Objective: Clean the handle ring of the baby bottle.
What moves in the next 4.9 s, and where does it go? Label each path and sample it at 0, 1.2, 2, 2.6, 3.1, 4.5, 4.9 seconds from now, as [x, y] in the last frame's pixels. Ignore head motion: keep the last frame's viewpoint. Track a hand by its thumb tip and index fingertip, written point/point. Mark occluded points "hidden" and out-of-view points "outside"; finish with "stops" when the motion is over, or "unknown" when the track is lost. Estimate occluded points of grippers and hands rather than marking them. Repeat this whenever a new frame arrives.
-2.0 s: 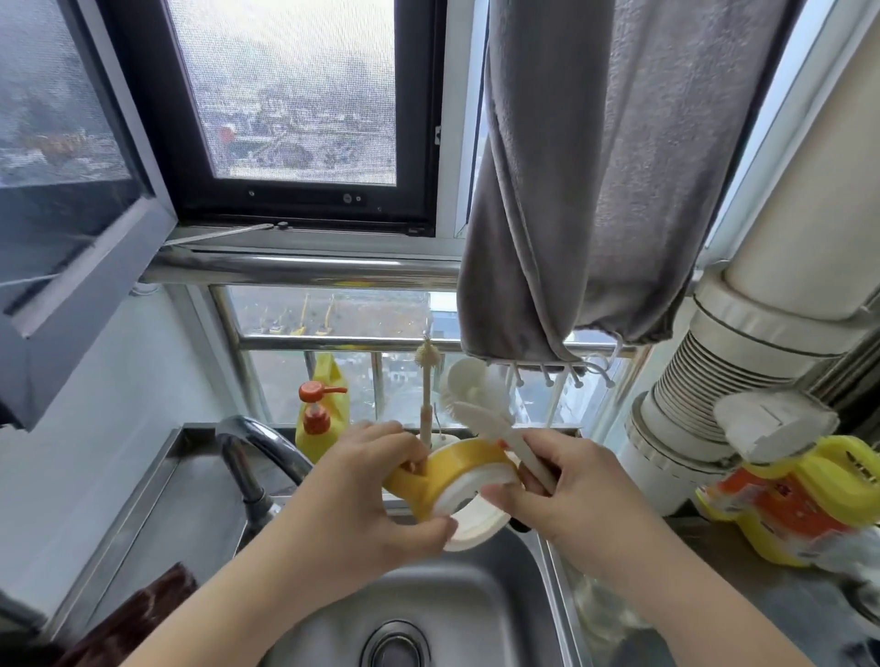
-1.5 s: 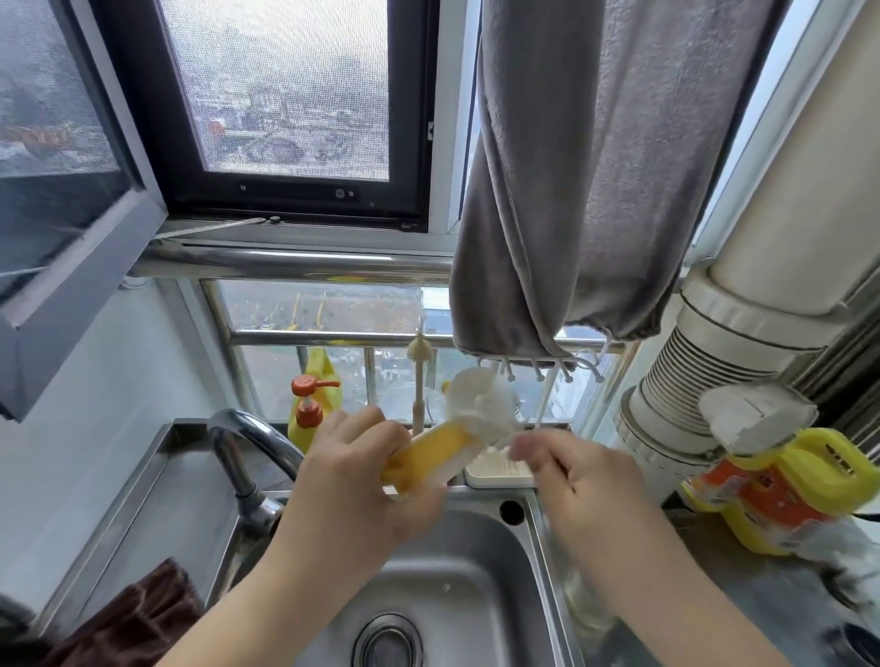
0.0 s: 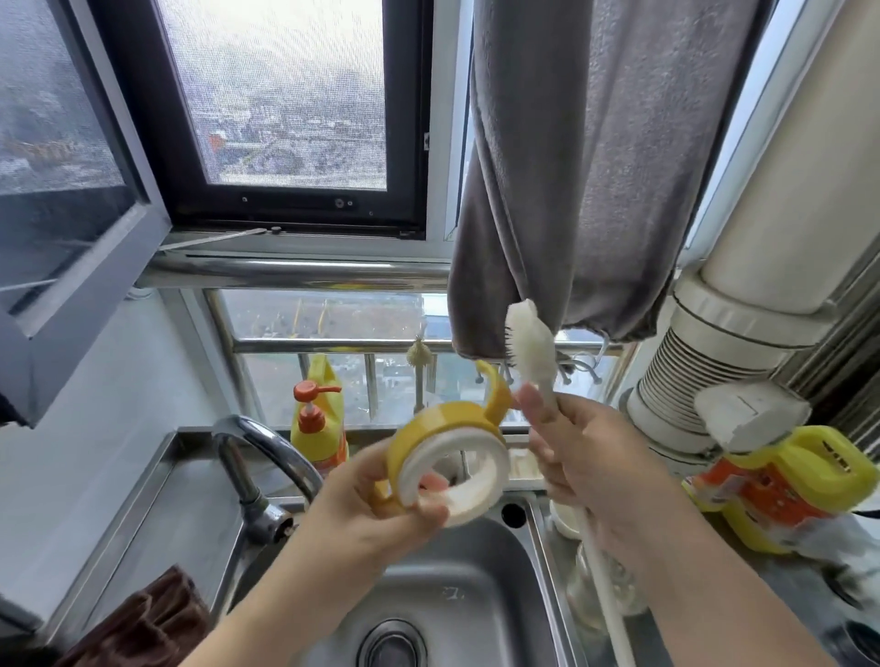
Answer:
yellow and white baby bottle handle ring: [448, 461] [431, 479] [404, 438] [415, 460] [454, 521] [421, 464] [421, 455]
white long-handled bottle brush: [542, 385] [488, 386] [473, 426] [482, 402] [466, 442] [486, 425] [486, 421]
left hand: [460, 520]/[457, 479] [454, 519]/[447, 465] [412, 476]/[410, 426] [374, 483]/[390, 429] [455, 577]/[443, 498] [444, 504]/[392, 498] [436, 498]/[394, 479]
right hand: [515, 386]/[507, 434] [506, 405]/[505, 442] [491, 451]/[485, 480] [447, 454]/[445, 472] [479, 522]/[498, 519] [510, 449]/[482, 449] [506, 453]/[484, 446]

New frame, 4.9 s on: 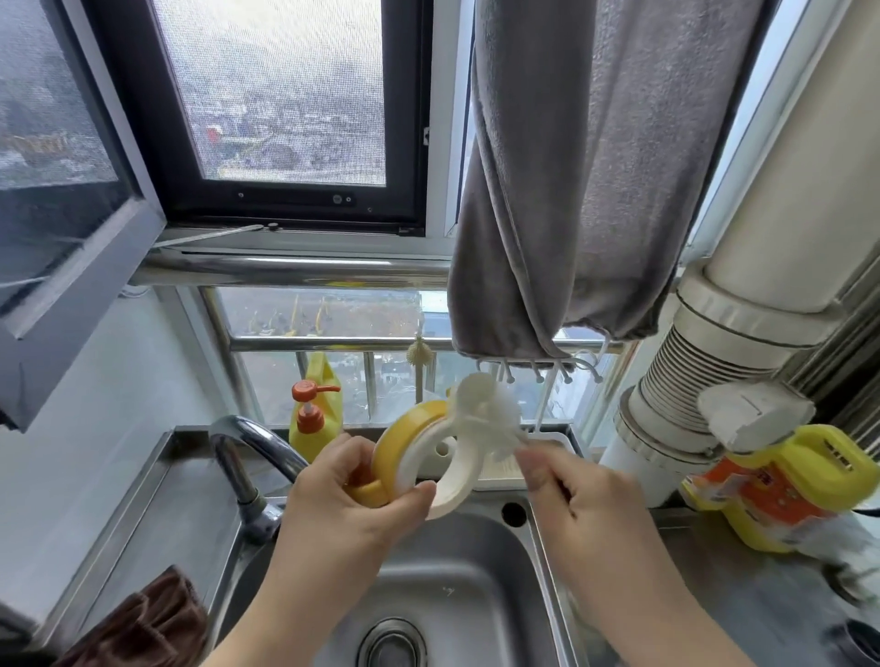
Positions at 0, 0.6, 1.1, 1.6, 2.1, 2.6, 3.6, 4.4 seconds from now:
yellow and white baby bottle handle ring: [424, 458] [406, 473] [415, 460] [462, 514] [466, 503] [430, 460] [417, 450] [454, 502]
white long-handled bottle brush: [490, 424] [462, 440] [503, 412] [493, 402] [484, 406] [491, 431] [491, 460] [495, 442]
left hand: [439, 503]/[396, 483] [420, 498]/[378, 483] [433, 513]/[410, 477] [482, 534]/[477, 504] [478, 510]/[479, 485] [426, 471]/[438, 447] [365, 454]/[393, 416] [461, 551]/[440, 502]
right hand: [510, 456]/[487, 448] [494, 452]/[475, 452] [526, 440]/[516, 476] [471, 451]/[474, 483] [515, 427]/[506, 449] [509, 452]/[496, 453] [506, 491]/[482, 501] [488, 482]/[497, 510]

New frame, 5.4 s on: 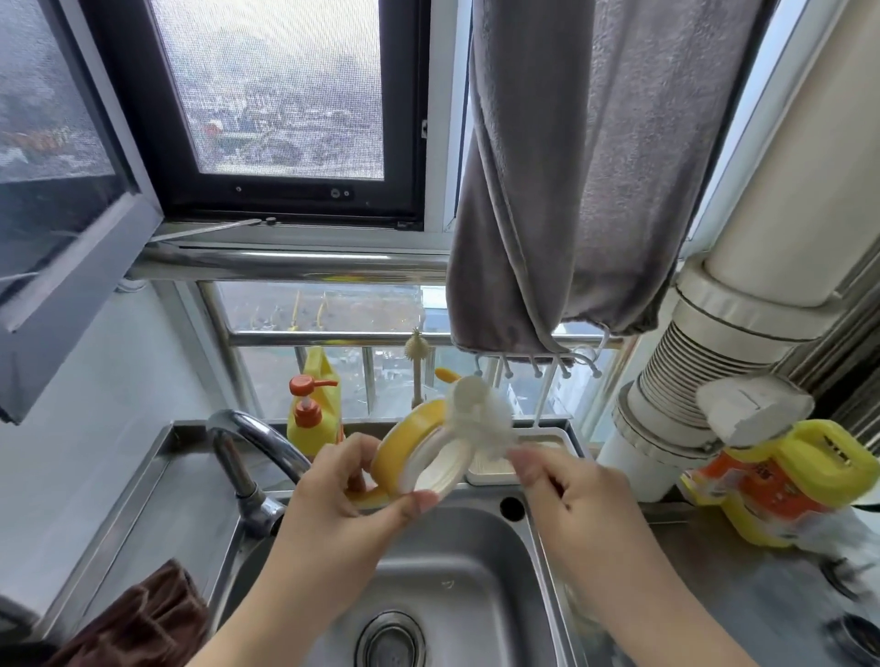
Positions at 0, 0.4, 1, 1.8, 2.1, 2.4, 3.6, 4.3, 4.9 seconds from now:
yellow and white baby bottle handle ring: [417, 452] [404, 441] [423, 465] [421, 501] [437, 497] [400, 468] [401, 440] [442, 491] [422, 462]
white long-handled bottle brush: [485, 424] [461, 439] [490, 410] [473, 474] [475, 438] [444, 457] [487, 435] [497, 425] [483, 430]
left hand: [439, 505]/[406, 471] [437, 491]/[408, 468] [439, 512]/[409, 486] [428, 459]/[433, 494] [431, 476]/[430, 504] [402, 453]/[408, 477] [341, 450]/[374, 416] [453, 542]/[429, 489] [444, 503]/[424, 462]
right hand: [503, 452]/[478, 464] [502, 460]/[470, 461] [514, 431]/[495, 444] [520, 510]/[489, 478] [506, 454]/[496, 451] [480, 477]/[465, 457] [482, 459]/[479, 512] [481, 471]/[492, 436] [503, 468]/[498, 459]

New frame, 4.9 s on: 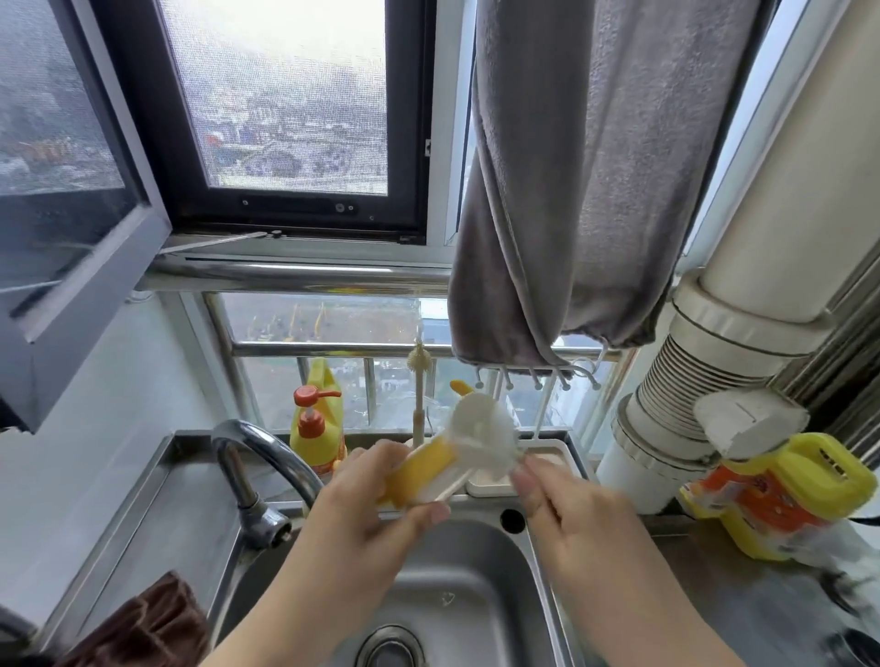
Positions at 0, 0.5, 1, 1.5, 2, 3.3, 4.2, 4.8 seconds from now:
yellow and white baby bottle handle ring: [428, 472] [403, 458] [431, 472] [425, 477] [438, 460] [460, 543] [413, 494] [411, 506]
white long-handled bottle brush: [487, 440] [485, 448] [486, 462] [459, 441] [488, 430] [486, 467] [471, 474] [489, 474]
left hand: [449, 512]/[429, 471] [385, 472]/[400, 477] [447, 492]/[455, 484] [436, 466]/[444, 453] [451, 489]/[447, 462] [472, 596]/[455, 534] [445, 548]/[431, 506] [411, 487]/[445, 490]
right hand: [507, 477]/[501, 469] [517, 474]/[491, 478] [524, 475]/[506, 466] [488, 461]/[472, 447] [512, 449]/[502, 483] [479, 548]/[498, 549] [505, 506]/[488, 485] [524, 509]/[500, 466]

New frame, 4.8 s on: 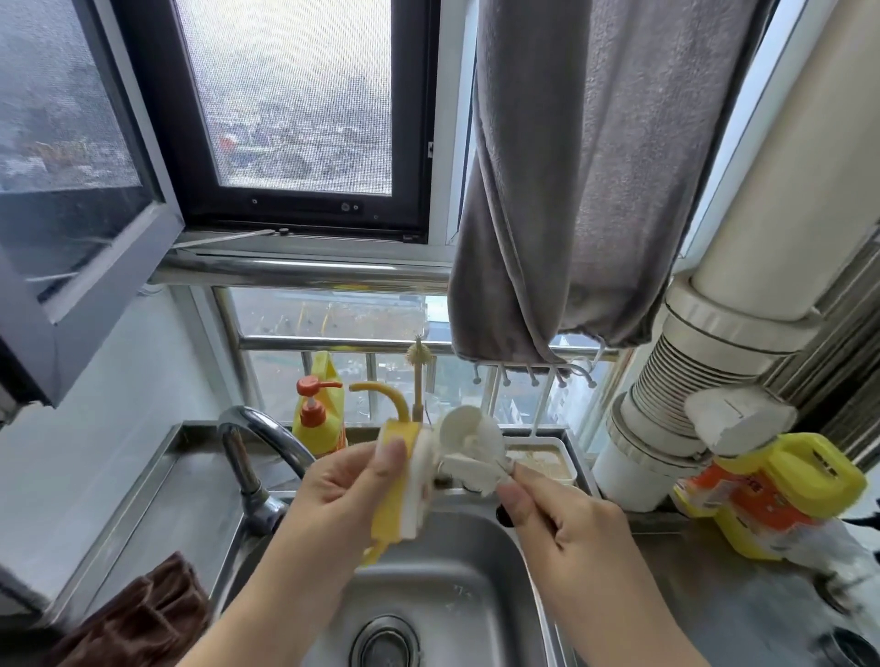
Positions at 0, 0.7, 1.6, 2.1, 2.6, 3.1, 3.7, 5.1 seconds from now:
yellow and white baby bottle handle ring: [400, 479] [443, 472] [434, 467] [515, 577] [533, 590] [458, 512] [408, 511] [422, 497]
white long-handled bottle brush: [476, 455] [482, 412] [524, 451] [618, 575] [601, 569] [515, 518] [428, 545] [438, 555]
left hand: [398, 457]/[434, 469] [429, 467]/[449, 476] [402, 447]/[421, 449] [512, 548]/[512, 557] [537, 645]/[549, 617] [480, 521]/[472, 477] [430, 507]/[433, 465] [444, 523]/[447, 454]
right hand: [506, 485]/[488, 450] [509, 445]/[492, 429] [539, 483]/[517, 508] [617, 614]/[614, 618] [580, 623]/[580, 644] [524, 530]/[510, 567] [434, 538]/[447, 580] [447, 531]/[457, 592]

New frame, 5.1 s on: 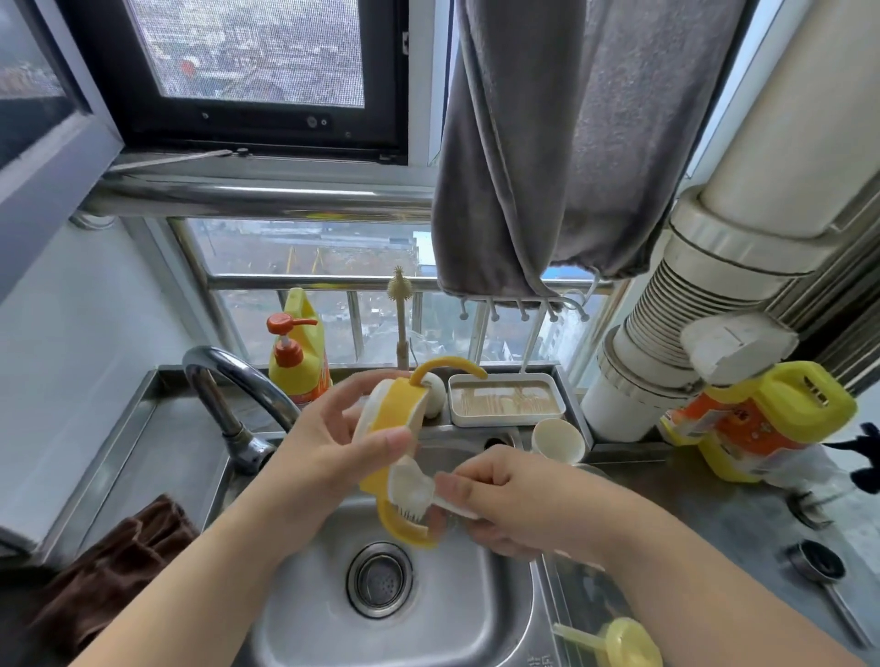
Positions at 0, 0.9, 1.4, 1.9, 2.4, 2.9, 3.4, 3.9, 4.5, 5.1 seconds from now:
yellow and white baby bottle handle ring: [393, 433] [391, 421] [390, 397] [379, 406] [390, 449] [400, 471] [386, 463] [382, 453] [365, 430] [369, 430]
white long-handled bottle brush: [418, 491] [426, 429] [420, 466] [422, 426] [437, 472] [457, 407] [456, 420] [424, 438] [421, 394] [425, 395]
left hand: [415, 460]/[424, 387] [410, 423]/[420, 370] [426, 457]/[406, 344] [416, 478]/[408, 373] [415, 531]/[403, 393] [418, 548]/[410, 407] [392, 442]/[413, 429] [400, 459]/[414, 399] [389, 436]/[401, 368] [382, 437]/[402, 363]
right hand: [427, 467]/[438, 525] [443, 421]/[462, 446] [422, 441]/[424, 502] [430, 437]/[448, 455] [437, 454]/[431, 517] [431, 457]/[460, 485] [471, 426]/[463, 492] [438, 448]/[449, 457] [438, 411]/[447, 421] [445, 408]/[465, 426]

